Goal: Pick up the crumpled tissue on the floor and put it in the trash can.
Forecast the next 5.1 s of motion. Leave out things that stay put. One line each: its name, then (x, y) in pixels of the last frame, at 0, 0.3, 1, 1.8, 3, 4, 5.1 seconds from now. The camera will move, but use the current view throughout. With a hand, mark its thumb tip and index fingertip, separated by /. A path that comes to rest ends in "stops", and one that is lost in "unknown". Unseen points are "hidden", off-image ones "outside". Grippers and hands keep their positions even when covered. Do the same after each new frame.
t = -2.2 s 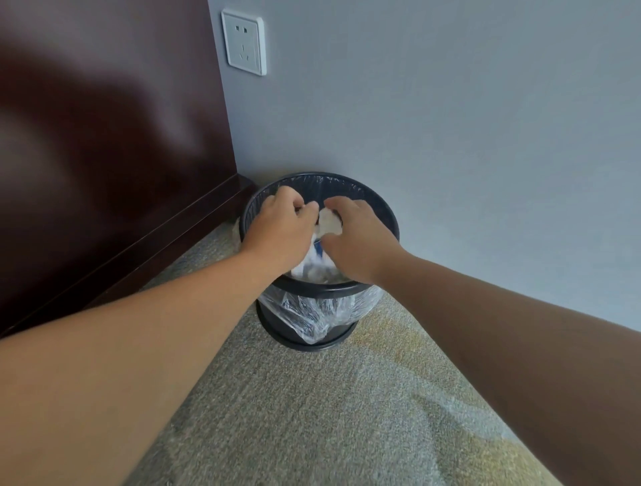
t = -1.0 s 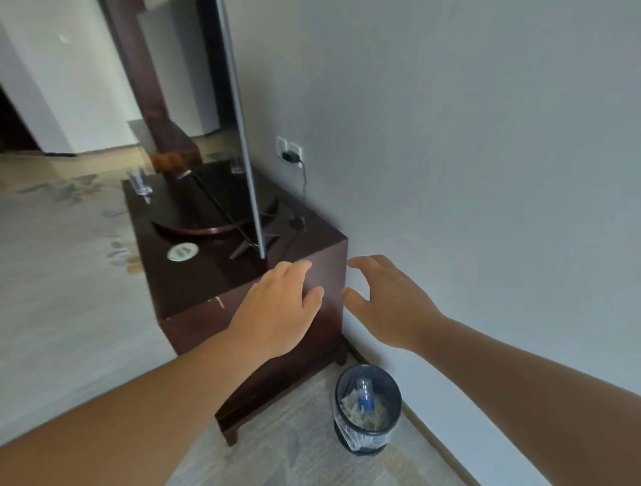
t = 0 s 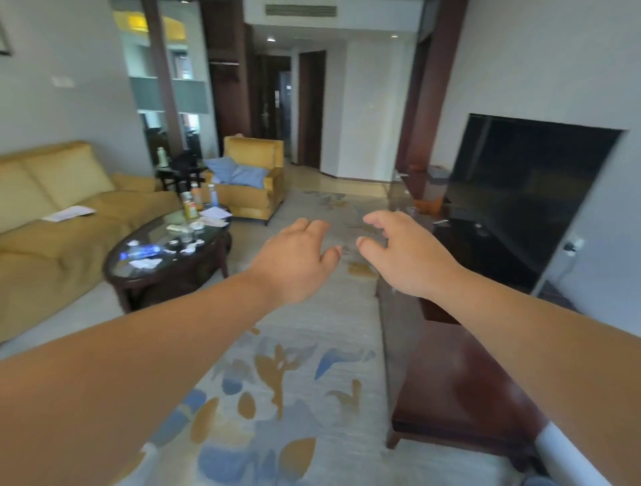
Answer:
left hand: (339, 242)/(329, 219) (226, 227)/(214, 210) (7, 244)/outside (4, 221)/outside outside (18, 252)/(17, 254) (76, 364)/(76, 361)
right hand: (356, 235)/(361, 212) (259, 219)/(261, 203) (71, 233)/(74, 220) (50, 210)/(53, 204) (10, 205)/(14, 204) (26, 243)/(33, 245) (79, 348)/(83, 347)

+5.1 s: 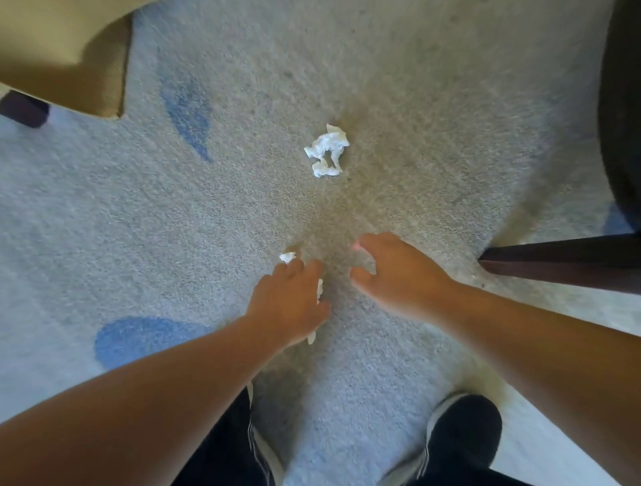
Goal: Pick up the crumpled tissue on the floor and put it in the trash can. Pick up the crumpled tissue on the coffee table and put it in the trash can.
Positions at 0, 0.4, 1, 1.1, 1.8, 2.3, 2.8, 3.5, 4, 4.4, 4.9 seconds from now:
elongated crumpled white tissue: (317, 299) (311, 284) hidden hidden hidden hidden hidden hidden hidden hidden hidden
tiny white tissue ball: (287, 257) (287, 257) (290, 243) (291, 241) hidden hidden hidden hidden hidden hidden hidden
curled crumpled white tissue: (327, 150) (327, 150) (327, 150) (327, 150) (327, 150) (329, 141) (334, 137) (390, 72) hidden hidden hidden
left hand: (326, 294)/(320, 261) (308, 303)/(318, 281) (287, 257)/(295, 250) (288, 260)/(297, 249) (314, 186)/(317, 179) (329, 178)/(332, 167) (326, 164)/(346, 147) (392, 61)/(396, 73) unknown
right hand: (349, 264)/(350, 237) (344, 260)/(343, 233) (345, 248)/(345, 224) (345, 244)/(345, 221) (354, 210)/(356, 190) (357, 198)/(360, 178) (362, 198)/(366, 179) (455, 123)/(451, 85) unknown

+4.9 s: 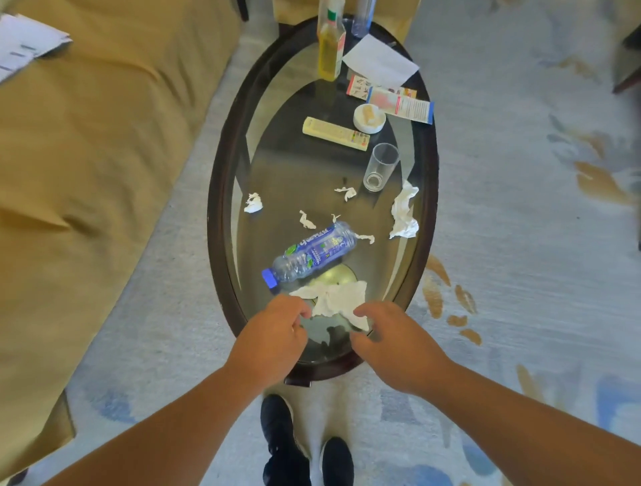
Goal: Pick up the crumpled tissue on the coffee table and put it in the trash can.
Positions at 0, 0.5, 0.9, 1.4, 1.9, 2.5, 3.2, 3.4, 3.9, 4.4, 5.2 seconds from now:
large flat white tissue: (338, 300) (338, 300) (349, 299) (348, 305) (323, 305) (304, 294) (273, 262) (266, 255) (251, 240) (264, 244) (302, 207)
left hand: (298, 317)/(311, 311) (321, 302)/(330, 285) (341, 308)/(354, 284) (343, 302)/(337, 298) (313, 291)/(318, 290) (303, 268)/(301, 259) (274, 228)/(267, 239) (250, 212)/(246, 225) (247, 212)/(253, 194) (263, 218)/(261, 217) (299, 176)/(308, 175)
right hand: (349, 327)/(349, 304) (351, 301)/(354, 285) (368, 299)/(366, 286) (372, 294)/(368, 280) (365, 275)/(360, 259) (367, 257)/(358, 239) (330, 230)/(327, 218) (305, 223)/(302, 221) (291, 227)/(295, 217) (300, 236)/(303, 225) (356, 202)/(358, 194)

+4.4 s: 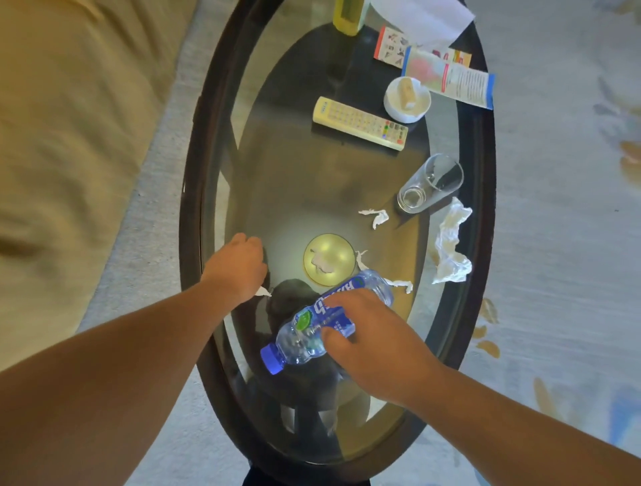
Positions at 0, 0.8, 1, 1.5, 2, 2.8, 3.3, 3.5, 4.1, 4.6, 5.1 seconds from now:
large flat white tissue: (261, 292) (327, 261) (321, 263) (322, 291) (329, 290) (398, 252) (392, 253) (408, 246) (460, 317) (549, 437) (565, 377)
left hand: (260, 258)/(257, 255) (318, 221)/(329, 215) (316, 220)/(322, 218) (329, 264)/(338, 244) (329, 265)/(325, 263) (389, 221)/(392, 213) (379, 224)/(376, 224) (392, 220)/(391, 219) (469, 248)/(448, 258) (507, 328)/(522, 342) (520, 296)/(510, 299)
right hand: (321, 324)/(322, 294) (412, 277)/(410, 253) (416, 267)/(413, 244) (434, 268)/(429, 247) (446, 282)/(439, 261) (498, 282)/(488, 260) (496, 283)/(487, 263) (496, 276)/(485, 256) (546, 312)/(527, 279) outside/(607, 296) (578, 278)/(542, 249)

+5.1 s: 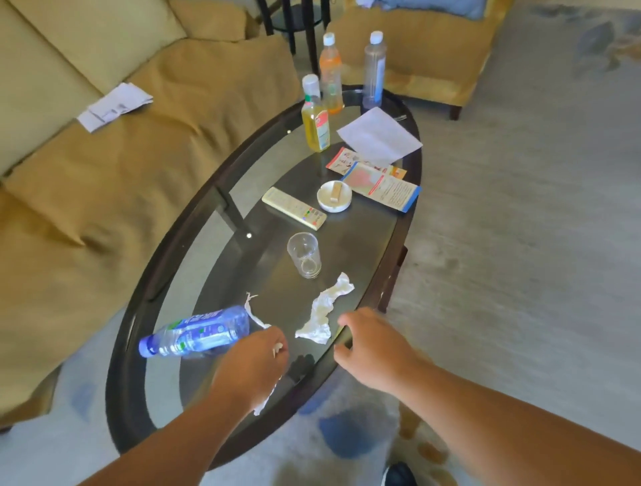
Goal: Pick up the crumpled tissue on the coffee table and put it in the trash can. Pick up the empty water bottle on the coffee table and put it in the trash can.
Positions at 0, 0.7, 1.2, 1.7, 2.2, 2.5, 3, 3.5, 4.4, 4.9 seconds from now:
large flat white tissue: (263, 403) (262, 381) (268, 389) (277, 346) (284, 347) (288, 342) (282, 354) (262, 370) (185, 372) (154, 376)
thin twisted tissue strip: (255, 318) (255, 318) (255, 318) (255, 318) (250, 305) (257, 310) hidden hidden hidden hidden
long crumpled white tissue: (324, 309) (321, 310) (322, 323) (319, 307) (326, 302) (324, 308) (307, 319) (286, 333) hidden hidden
left hand: (284, 338)/(284, 341) (267, 329)/(270, 333) (274, 335)/(277, 341) (264, 328)/(268, 324) (272, 337)/(273, 321) (274, 336)/(275, 326) (282, 330)/(282, 329) (258, 345)/(262, 341) (192, 346)/(203, 362) (167, 364)/(163, 365)
right hand: (335, 340)/(336, 315) (316, 322)/(317, 306) (329, 318)/(323, 309) (326, 303)/(314, 308) (319, 302)/(317, 299) (314, 308)/(313, 304) (295, 330)/(285, 311) (288, 317)/(272, 329) (169, 323)/(163, 347) (172, 336)/(178, 324)

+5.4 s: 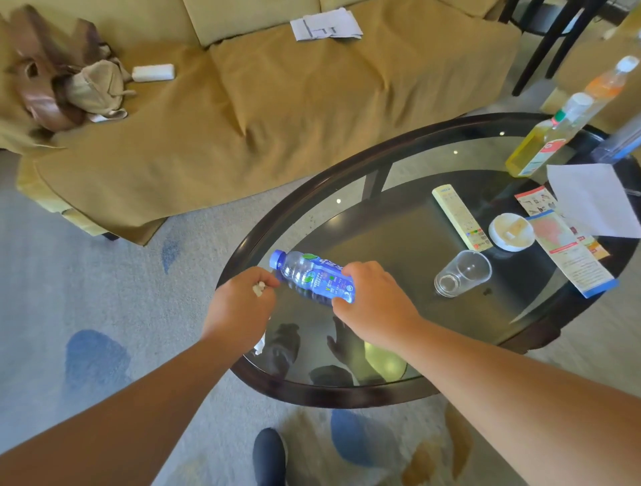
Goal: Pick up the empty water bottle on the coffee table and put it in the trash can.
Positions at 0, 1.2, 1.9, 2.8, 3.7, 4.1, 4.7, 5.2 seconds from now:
blue-labelled empty water bottle: (319, 278) (324, 278) (390, 77) hidden hidden hidden hidden hidden
large flat white tissue: (259, 290) (259, 270) outside hidden hidden hidden hidden hidden
left hand: (266, 284)/(280, 283) (265, 270)/(274, 270) outside unknown
right hand: (337, 295)/(342, 273) (305, 286)/(317, 253) outside unknown

